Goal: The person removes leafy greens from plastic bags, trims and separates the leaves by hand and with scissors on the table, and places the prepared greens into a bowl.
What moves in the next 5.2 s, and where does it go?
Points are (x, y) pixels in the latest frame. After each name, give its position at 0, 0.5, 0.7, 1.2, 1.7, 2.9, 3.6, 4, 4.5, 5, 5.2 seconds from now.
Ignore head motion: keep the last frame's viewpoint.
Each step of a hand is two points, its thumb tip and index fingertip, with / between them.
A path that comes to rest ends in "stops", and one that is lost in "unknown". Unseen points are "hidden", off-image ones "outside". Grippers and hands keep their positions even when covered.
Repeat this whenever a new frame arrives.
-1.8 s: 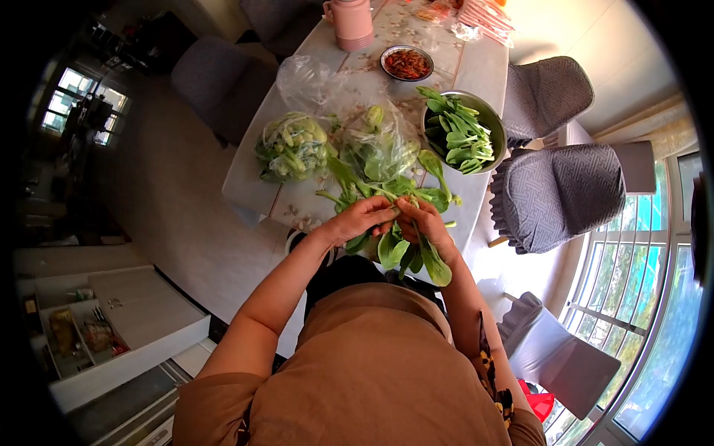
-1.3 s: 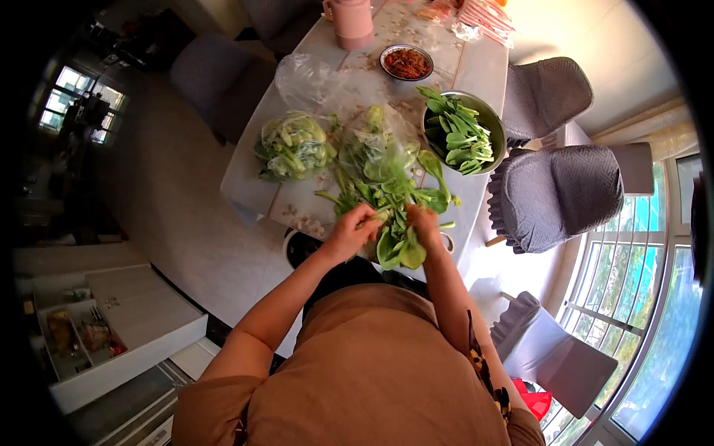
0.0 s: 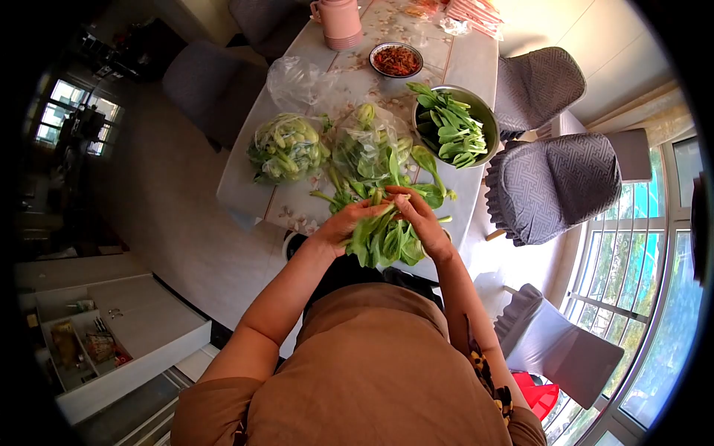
small bok choy bunch: (366, 231) (361, 232) (360, 232) (360, 223) (350, 224) (361, 229) (356, 233) (359, 230) (436, 122) (464, 118) (466, 106)
scissors with pale handles: (443, 236) hidden hidden hidden (426, 223) (412, 246) (410, 254) (413, 250) (428, 256) (430, 269) (429, 265)
single green leaf: hidden (360, 239) (386, 251) (400, 251) (409, 244) hidden hidden hidden hidden hidden hidden
left hand: (382, 206)/(391, 204) (379, 204)/(383, 205) (381, 212)/(383, 213) (382, 215)/(382, 210) (358, 202)/(365, 199) (384, 219)/(388, 223) (382, 225)/(387, 234) (385, 222)/(387, 234) (446, 131)/(447, 124) (480, 129)/(477, 103) (457, 97)/(462, 88)
right hand: (401, 196)/(390, 189) (399, 203)/(390, 191) (396, 205)/(390, 194) (393, 211)/(395, 206) (428, 217)/(429, 209) (401, 257)/(409, 242) (400, 270)/(410, 254) (402, 260)/(411, 253) (419, 267)/(432, 263) (419, 281)/(431, 278) (418, 276)/(430, 274)

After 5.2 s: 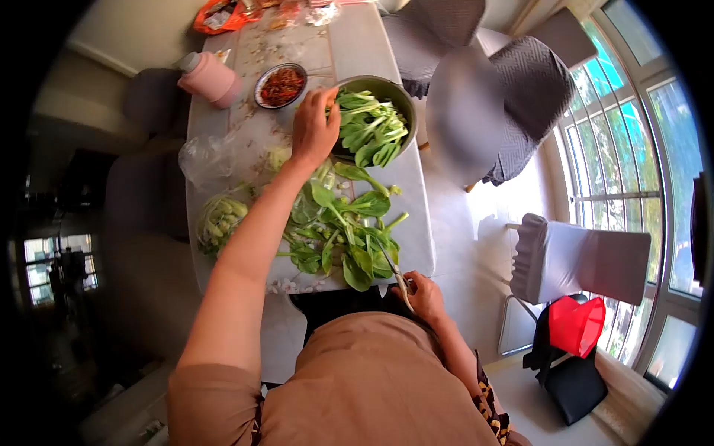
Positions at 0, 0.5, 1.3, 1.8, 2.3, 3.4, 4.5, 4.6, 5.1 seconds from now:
dark-leaved bok choy head: (280, 174) (280, 174) (285, 177) (243, 167) (274, 250) (313, 282) (306, 295) (307, 296) (312, 298)
scissors with pale handles: (398, 278) (350, 263) (360, 279) (350, 283) (320, 300) (333, 319) (339, 317) (336, 324) (329, 327)
left hand: (336, 104)/(336, 91) (287, 216)/(292, 204) (283, 168)/(267, 160) (230, 165)/(233, 136) (249, 226)/(274, 208) (323, 268)/(338, 261) (324, 275)/(325, 281) (325, 270)/(329, 281) (334, 279)/(338, 290)
right hand: (394, 290)/(406, 281) (353, 256)/(365, 258) (367, 280)/(379, 279) (363, 277)/(373, 275) (357, 275)/(364, 268) (361, 299)/(369, 268) (368, 302)/(374, 286) stops

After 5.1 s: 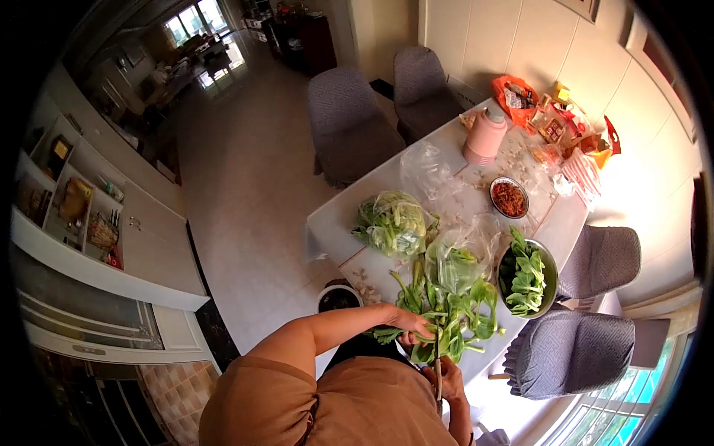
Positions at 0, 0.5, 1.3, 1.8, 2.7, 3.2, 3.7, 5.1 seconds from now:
dark-leaved bok choy head: (402, 331) (397, 329) (402, 326) (432, 311) (442, 320) (438, 318) (419, 305) (435, 317)
scissors with pale handles: (437, 365) (435, 361) (442, 350) (445, 345) (446, 352) stops
single green leaf: hidden hidden hidden hidden (450, 337) (456, 329) (469, 317) hidden
left hand: (435, 339)/(423, 346) (428, 334)/(416, 342) (433, 332)/(424, 336) (436, 283)/(450, 284) (458, 299)/(462, 296) (458, 302)/(459, 299) (431, 283)/(444, 279) (447, 286)/(455, 292)
right hand: (424, 370)/(433, 366) (424, 367)/(433, 362) (430, 358)/(446, 353) (442, 362)/(458, 345) (464, 339)/(460, 337) (475, 334)/(475, 330) (479, 330)/(476, 326) (459, 326)/(459, 323)

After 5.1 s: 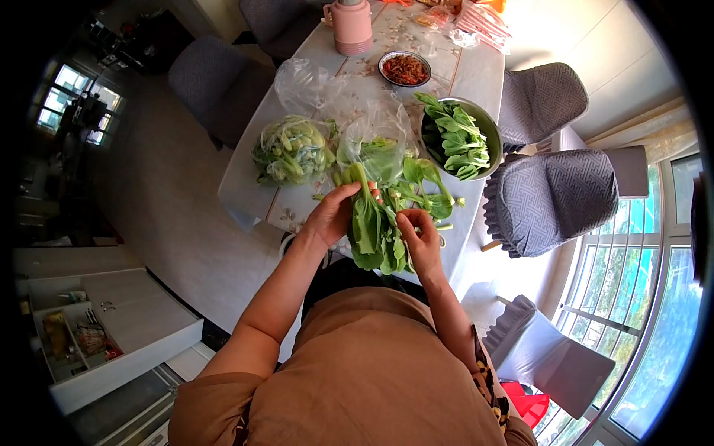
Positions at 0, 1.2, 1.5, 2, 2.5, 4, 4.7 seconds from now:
dark-leaved bok choy head: (369, 221) (423, 137) (473, 126) (469, 130) (462, 122) (462, 122) hidden
broad leafy bok choy head: hidden hidden hidden hidden hidden (366, 158) (369, 126)
clear plastic bag of greens: (374, 140) (374, 140) (374, 140) (374, 140) (374, 140) (372, 145) (367, 118)
left hand: (357, 183)/(371, 185) (441, 130)/(431, 122) (496, 144)/(493, 117) (481, 145)/(486, 115) (357, 181)/(364, 172) (386, 171)/(382, 150) (383, 112)/(377, 112)
right hand: (396, 219)/(397, 215) (433, 258)/(429, 262) (446, 286)/(439, 287) (444, 281)/(439, 285) (429, 247)/(430, 237) (418, 259)/(429, 247) (413, 254)/(422, 253)

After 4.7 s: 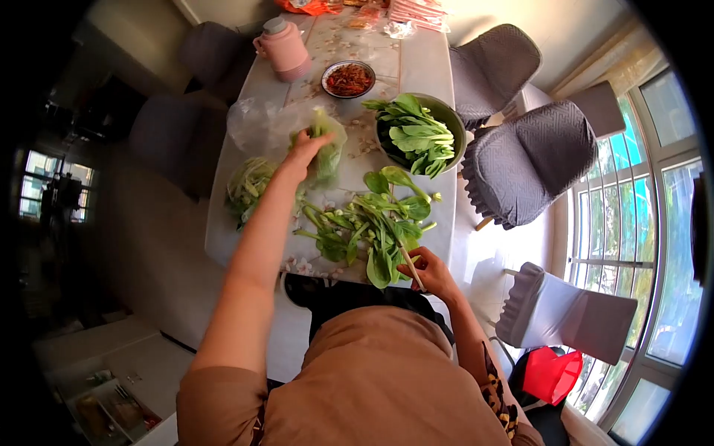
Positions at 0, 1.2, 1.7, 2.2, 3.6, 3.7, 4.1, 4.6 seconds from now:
broad leafy bok choy head: (324, 152) (337, 205) (333, 209) (330, 211) (330, 233) (346, 247) (353, 260) (349, 267)
scissors with pale handles: (407, 259) (375, 191) (359, 184) (349, 196) (426, 231) (419, 245) (408, 268) (407, 274)
clear plastic bag of greens: (319, 145) (344, 204) (330, 198) (322, 203) (308, 210) stops
left hand: (333, 134)/(328, 135) (350, 196)/(341, 185) (331, 225)/(329, 208) (337, 223)/(331, 207) (333, 203)/(349, 208) (357, 225)/(366, 218) (372, 251)/(379, 244) (378, 256)/(379, 254)
right hand: (399, 267)/(408, 261) (364, 207)/(377, 195) (360, 192)/(366, 174) (357, 207)/(360, 188) (434, 244)/(411, 240) (416, 260)/(406, 247) (399, 283)/(401, 261) (400, 286)/(405, 277)

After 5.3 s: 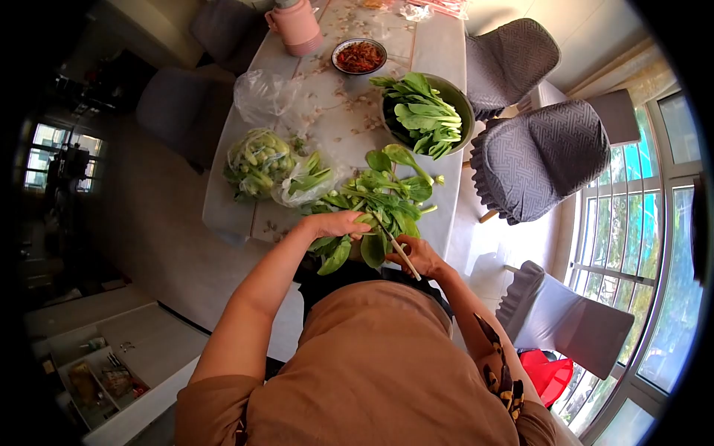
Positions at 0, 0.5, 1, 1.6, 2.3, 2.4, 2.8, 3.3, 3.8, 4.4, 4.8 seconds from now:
broad leafy bok choy head: (340, 237) (341, 238) (343, 230) (348, 216) (356, 220) (354, 220) (350, 222) (352, 230) (346, 223) (348, 238) (343, 229)
scissors with pale handles: (397, 248) (396, 242) (400, 235) (399, 223) (418, 233) stops
left hand: (371, 230)/(375, 230) (372, 232)/(375, 231) (370, 223)/(366, 219) (349, 185)/(359, 194) (349, 191)/(367, 189) (348, 190)/(364, 188) (341, 190)/(361, 188) (349, 195)/(359, 196) (360, 218)/(355, 210) (352, 205)/(360, 205) (339, 196)/(345, 195)
right hand: (387, 257)/(394, 247) (384, 252)/(391, 247) (387, 242)/(396, 240) (411, 231)/(412, 218) (365, 224)/(375, 206) (366, 222)/(372, 207) (379, 216)/(369, 211) (395, 201)/(374, 211) (378, 213)/(373, 212) (367, 221)/(368, 221) (383, 219)/(373, 230)

